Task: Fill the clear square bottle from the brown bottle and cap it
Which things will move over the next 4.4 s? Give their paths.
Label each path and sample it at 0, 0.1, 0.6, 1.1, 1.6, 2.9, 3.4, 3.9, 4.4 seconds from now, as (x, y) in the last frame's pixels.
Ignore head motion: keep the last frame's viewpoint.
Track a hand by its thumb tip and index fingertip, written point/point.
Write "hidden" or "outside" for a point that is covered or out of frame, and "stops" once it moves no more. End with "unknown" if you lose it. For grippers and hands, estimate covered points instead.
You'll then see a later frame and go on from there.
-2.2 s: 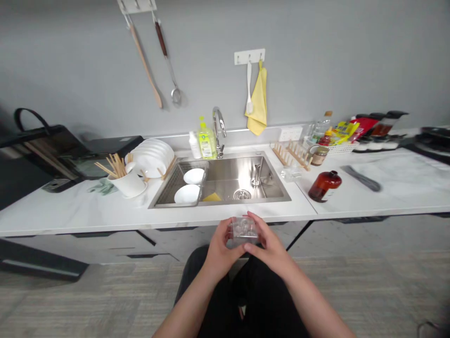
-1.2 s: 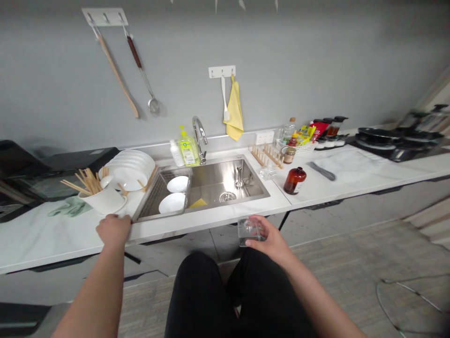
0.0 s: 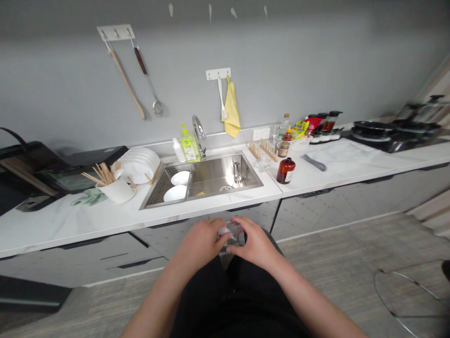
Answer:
clear square bottle: (234, 235) (236, 236) (235, 238) (234, 238) (234, 238) (194, 223) (123, 214) (112, 210) (120, 210)
white pump cap: (224, 231) (229, 234) (225, 233) (223, 235) (225, 235) (186, 216) (114, 211) (105, 207) (111, 208)
left hand: (225, 234)/(227, 233) (224, 238)/(235, 232) (224, 240)/(234, 226) (224, 240)/(228, 230) (223, 242)/(231, 230) (193, 226)/(184, 212) (134, 210)/(113, 211) (132, 205)/(102, 204) (192, 193)/(188, 183)
right hand: (230, 248)/(229, 220) (230, 249)/(229, 222) (229, 252)/(226, 224) (229, 253)/(227, 224) (229, 252)/(227, 223) (246, 211)/(246, 202) (263, 199)/(266, 195) (257, 198)/(256, 193) (251, 172)/(258, 161)

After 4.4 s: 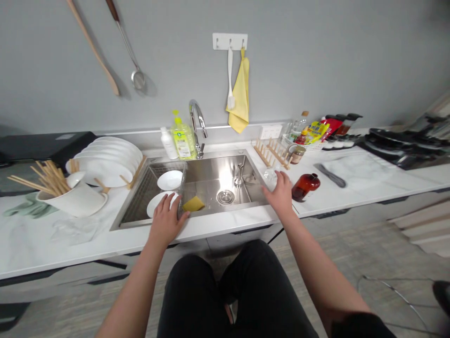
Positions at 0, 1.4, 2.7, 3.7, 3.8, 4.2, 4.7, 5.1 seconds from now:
clear square bottle: (270, 178) (235, 254) (240, 303) (234, 317) (235, 318) (229, 317) (228, 314) (227, 310)
white pump cap: hidden (237, 237) (236, 287) (226, 299) (227, 301) (224, 298) (220, 298) (214, 291)
left hand: (187, 210)/(180, 196) (242, 299)/(229, 251) outside/(242, 327) outside/(244, 307) outside/(251, 318) outside/(239, 304) outside/(234, 299) (237, 324)/(228, 291)
right hand: (264, 187)/(274, 173) (236, 285)/(239, 248) outside/(239, 310) outside/(230, 321) outside/(231, 320) outside/(225, 316) outside/(222, 316) outside/(220, 311)

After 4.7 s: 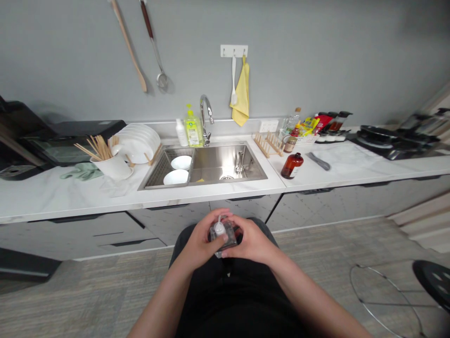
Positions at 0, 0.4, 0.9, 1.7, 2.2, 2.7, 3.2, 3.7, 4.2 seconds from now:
clear square bottle: (224, 236) (223, 236) (224, 231) (230, 227) (228, 228) (226, 228) (222, 232) (221, 228) (225, 224)
white pump cap: (219, 228) (214, 226) (217, 222) (220, 217) (217, 216) (215, 217) (211, 216) (211, 213) (216, 211)
left hand: (229, 234)/(227, 212) (228, 228)/(224, 214) (224, 225)/(221, 211) (222, 218)/(224, 211) (219, 218)/(221, 212) (217, 217)/(219, 212) (214, 215)/(214, 210) (213, 212)/(214, 209) (219, 211)/(217, 206)
right hand: (220, 258)/(219, 224) (218, 256)/(218, 226) (221, 248)/(220, 220) (226, 242)/(227, 221) (225, 243)/(225, 222) (223, 242)/(223, 222) (220, 247)/(219, 226) (219, 240)/(218, 221) (222, 236)/(223, 217)

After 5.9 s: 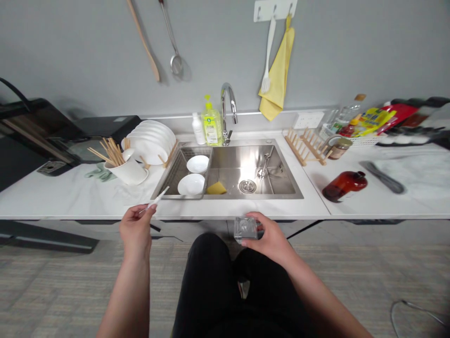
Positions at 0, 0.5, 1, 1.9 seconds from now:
white pump cap: (155, 201) (150, 197) (146, 194) (145, 203)

